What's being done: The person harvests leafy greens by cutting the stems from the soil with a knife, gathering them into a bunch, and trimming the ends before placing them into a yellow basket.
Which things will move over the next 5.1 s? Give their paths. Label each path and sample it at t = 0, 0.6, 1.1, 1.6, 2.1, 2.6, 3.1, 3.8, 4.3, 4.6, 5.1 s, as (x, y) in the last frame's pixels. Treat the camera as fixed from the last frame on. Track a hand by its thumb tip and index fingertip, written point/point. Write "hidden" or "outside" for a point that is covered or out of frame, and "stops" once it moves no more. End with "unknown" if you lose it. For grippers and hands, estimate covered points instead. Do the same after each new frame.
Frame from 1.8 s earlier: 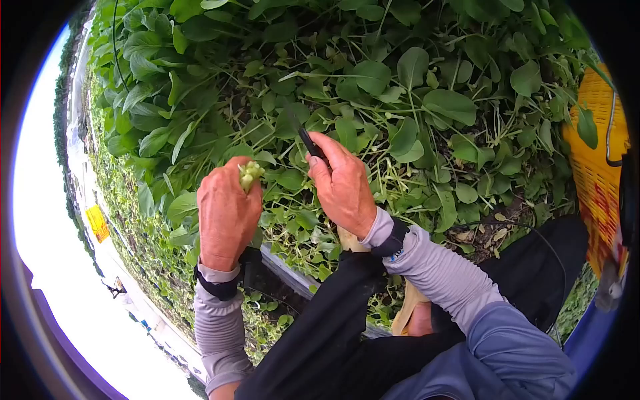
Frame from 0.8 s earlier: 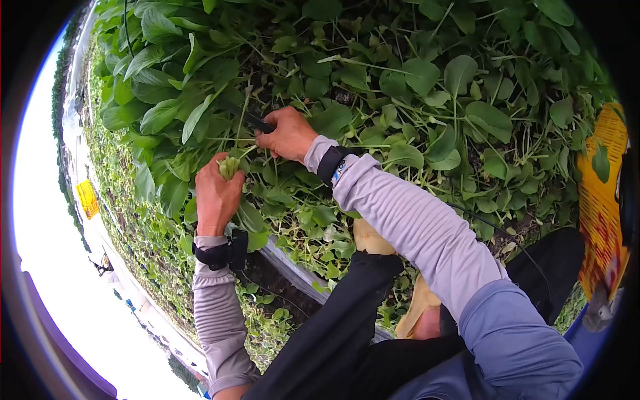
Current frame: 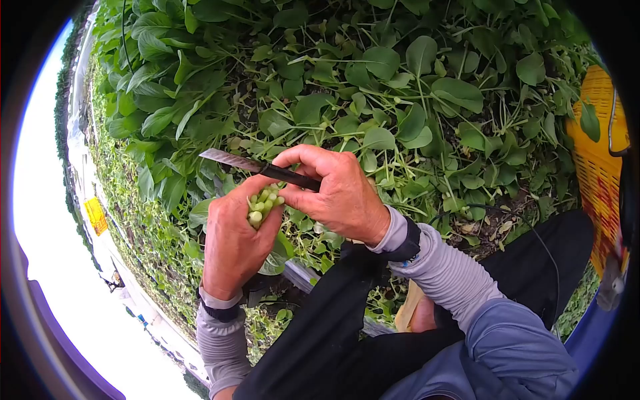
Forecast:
black-handled knife: (263, 169) (267, 156) (269, 150) (250, 130) (298, 154) (292, 158) (240, 144) (257, 185) (250, 173) (254, 180) (255, 171)
bunch of leafy greens: (264, 208) (210, 146) (205, 155) (217, 230) (204, 233) (268, 228) (206, 168) (201, 176) (248, 248) (233, 231) (215, 199)
left hand: (273, 203)/(272, 180) (207, 152)/(195, 133) (205, 156)/(198, 143) (226, 207)/(221, 187) (211, 219)/(204, 198) (285, 213)/(278, 190) (203, 174)/(194, 144) (202, 175)/(195, 161) (257, 235)/(254, 211) (242, 224)/(230, 192) (218, 203)/(211, 177)
right hand: (284, 193)/(285, 168) (255, 127)/(241, 115) (290, 165)/(282, 155) (248, 183)/(238, 157) (282, 179)/(283, 171) (274, 196)/(279, 199) (256, 160)/(248, 142) (273, 193)/(266, 181) (252, 210)/(248, 200) (259, 198)/(262, 199) (266, 189)/(264, 182)

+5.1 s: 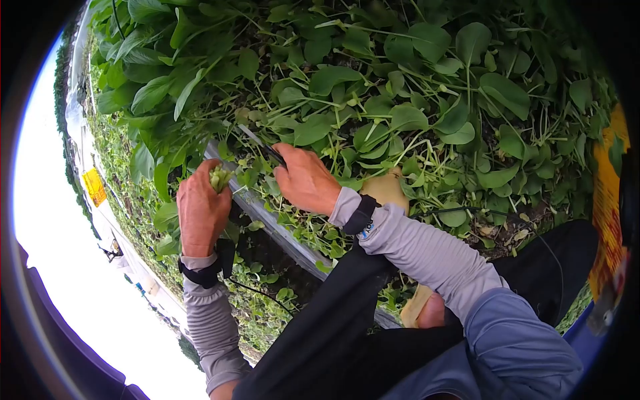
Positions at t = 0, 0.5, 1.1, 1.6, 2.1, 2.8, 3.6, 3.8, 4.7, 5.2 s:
black-handled knife: (266, 149) (270, 148) (275, 146) (292, 165) (290, 186) (274, 171) (258, 157) (299, 119) (261, 134) (326, 111)
bunch of leafy greens: (218, 182) (188, 136) (185, 213) (220, 264) (275, 246) (212, 204) (232, 237) (238, 252) (236, 209) (219, 177)
left hand: (221, 186)/(213, 155) (176, 139)/(168, 103) (182, 197)/(168, 178) (232, 251)/(189, 176) (291, 240)/(275, 183) (197, 169)/(196, 155) (231, 222)/(230, 188) (243, 244)/(237, 200) (237, 189)/(215, 153) (223, 172)/(214, 120)
right hand: (278, 171)/(276, 163) (221, 114)/(216, 100) (265, 186)/(269, 155) (270, 210)/(272, 191) (288, 217)/(287, 207) (258, 181)/(255, 178) (255, 190)/(250, 175) (285, 151)/(289, 140) (268, 194)/(265, 152) (331, 127)/(331, 113)

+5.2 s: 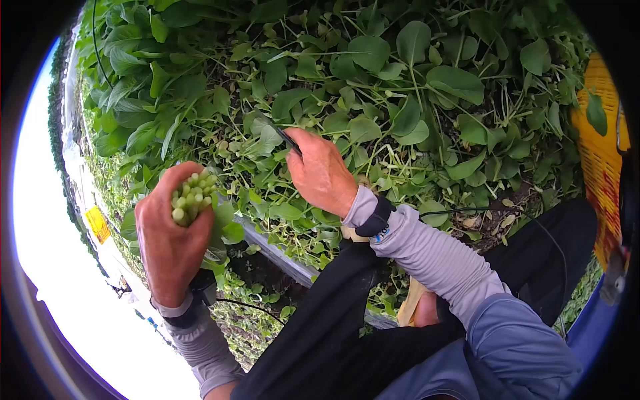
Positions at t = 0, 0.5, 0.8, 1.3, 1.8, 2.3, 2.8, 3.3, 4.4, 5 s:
black-handled knife: (284, 136) (282, 142) (281, 146) (280, 152) (274, 120) (231, 177) (283, 133) (219, 224) (216, 174) (185, 148)
bunch of leafy greens: (196, 202) (185, 140) (182, 140) (214, 251) (230, 255) (236, 235) (240, 224) (218, 225) (209, 180) (186, 179)
left hand: (199, 198)/(187, 158) (175, 141)/(170, 121) (176, 149)/(171, 131) (212, 235)/(199, 210) (234, 246)/(232, 204) (233, 226)/(222, 193) (232, 206)/(219, 180) (204, 203)/(195, 181) (217, 171)/(215, 156) (195, 187)/(187, 181)
right hand: (290, 149)/(289, 136) (229, 108)/(222, 94) (229, 124)/(226, 120) (275, 198)/(265, 168) (262, 150)/(274, 148) (230, 212)/(237, 195) (253, 161)/(258, 173) (230, 256)/(221, 190) (212, 206)/(221, 166) (198, 165)/(195, 152)

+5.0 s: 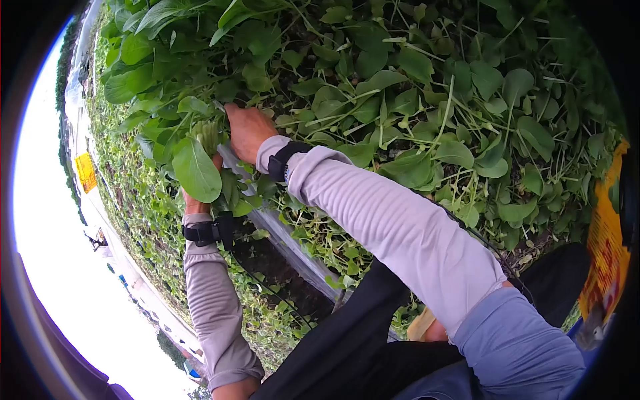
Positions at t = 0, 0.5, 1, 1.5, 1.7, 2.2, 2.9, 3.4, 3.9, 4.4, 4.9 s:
black-handled knife: (221, 107) (306, 138) (335, 122) (255, 105) (258, 104) (266, 103) (281, 100) (290, 101) (298, 124) (279, 146) hidden
bunch of leafy greens: (208, 145) (243, 222) (286, 209) (194, 116) (196, 122) (200, 117) (210, 193) (224, 243) (262, 215) (240, 198) (198, 128)
left hand: (218, 156)/(208, 147) (252, 217)/(252, 204) (302, 201)/(295, 166) (189, 128)/(178, 87) (188, 133)/(181, 103) (190, 130)/(181, 102) (216, 194)/(208, 167) (237, 241)/(211, 195) (273, 211)/(251, 158) (250, 188)/(243, 171) (190, 143)/(178, 108)
right hand: (234, 132)/(233, 115) (278, 173)/(272, 168) (314, 162)/(311, 159) (267, 119)/(259, 98) (237, 98)/(231, 81) (236, 102)/(229, 85) (264, 148)/(262, 116) (291, 144)/(293, 123) (273, 182)/(276, 161) (274, 172)/(275, 170) (228, 115)/(224, 101)

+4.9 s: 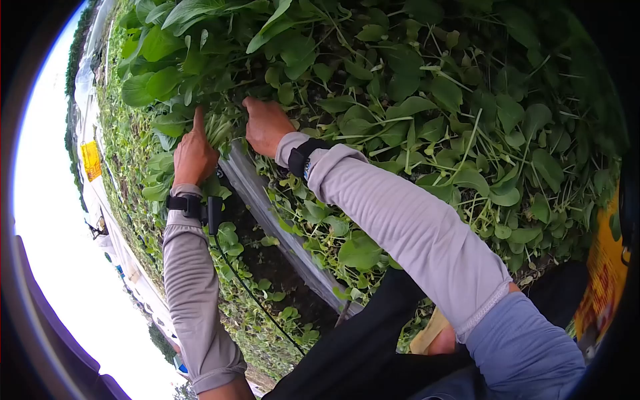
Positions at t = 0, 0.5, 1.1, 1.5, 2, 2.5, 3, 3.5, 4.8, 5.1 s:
black-handled knife: hidden hidden (293, 139) (295, 156) (244, 135) (260, 127) (286, 115) (307, 163) hidden hidden
bunch of leafy greens: (218, 132) (217, 145) (261, 246) (265, 240) (216, 154) (212, 173) (249, 245) (280, 247) hidden hidden
left hand: (208, 147)/(198, 109) (211, 152)/(208, 130) (275, 248)/(260, 216) (279, 227)/(257, 187) (220, 168)/(208, 143) (217, 182)/(211, 169) (250, 249)/(233, 212) (286, 255)/(280, 196) unknown
right hand: (252, 123)/(248, 108) (252, 136)/(251, 127) (275, 193)/(266, 176) (277, 204)/(271, 195) (257, 157)/(253, 141) (250, 163)/(252, 154) (270, 157)/(270, 155) (318, 209)/(306, 192) unknown

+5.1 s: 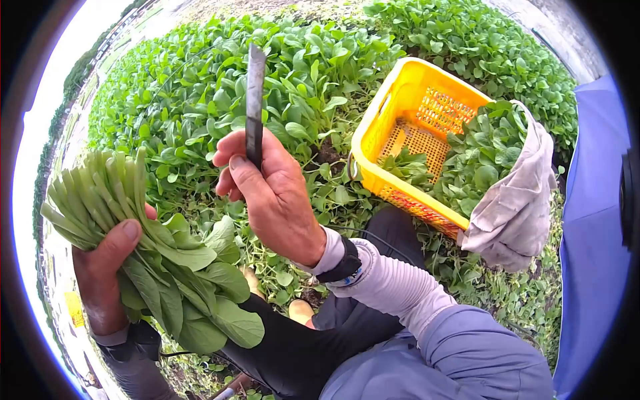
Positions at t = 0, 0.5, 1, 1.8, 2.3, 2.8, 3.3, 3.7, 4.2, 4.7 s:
black-handled knife: (254, 118) (306, 175) (475, 43) hidden hidden (413, 105) (417, 157) (417, 190) (449, 187) hidden
bunch of leafy greens: (145, 240) (289, 179) (434, 41) (406, 161) (397, 163) (410, 155) hidden hidden hidden hidden
left hand: (131, 223)/(130, 188) (287, 164)/(282, 147) (233, 185)/(219, 155) (231, 240)/(221, 217) (227, 257)/(215, 227) unknown
right hand: (233, 154)/(222, 145) (281, 233)/(307, 146) (438, 34)/(448, 27) (412, 165)/(409, 139) (408, 175)/(397, 151) (410, 117)/(414, 125) (415, 168)/(420, 174) (417, 196)/(416, 186) (443, 187)/(451, 184) (438, 198)/(446, 197)

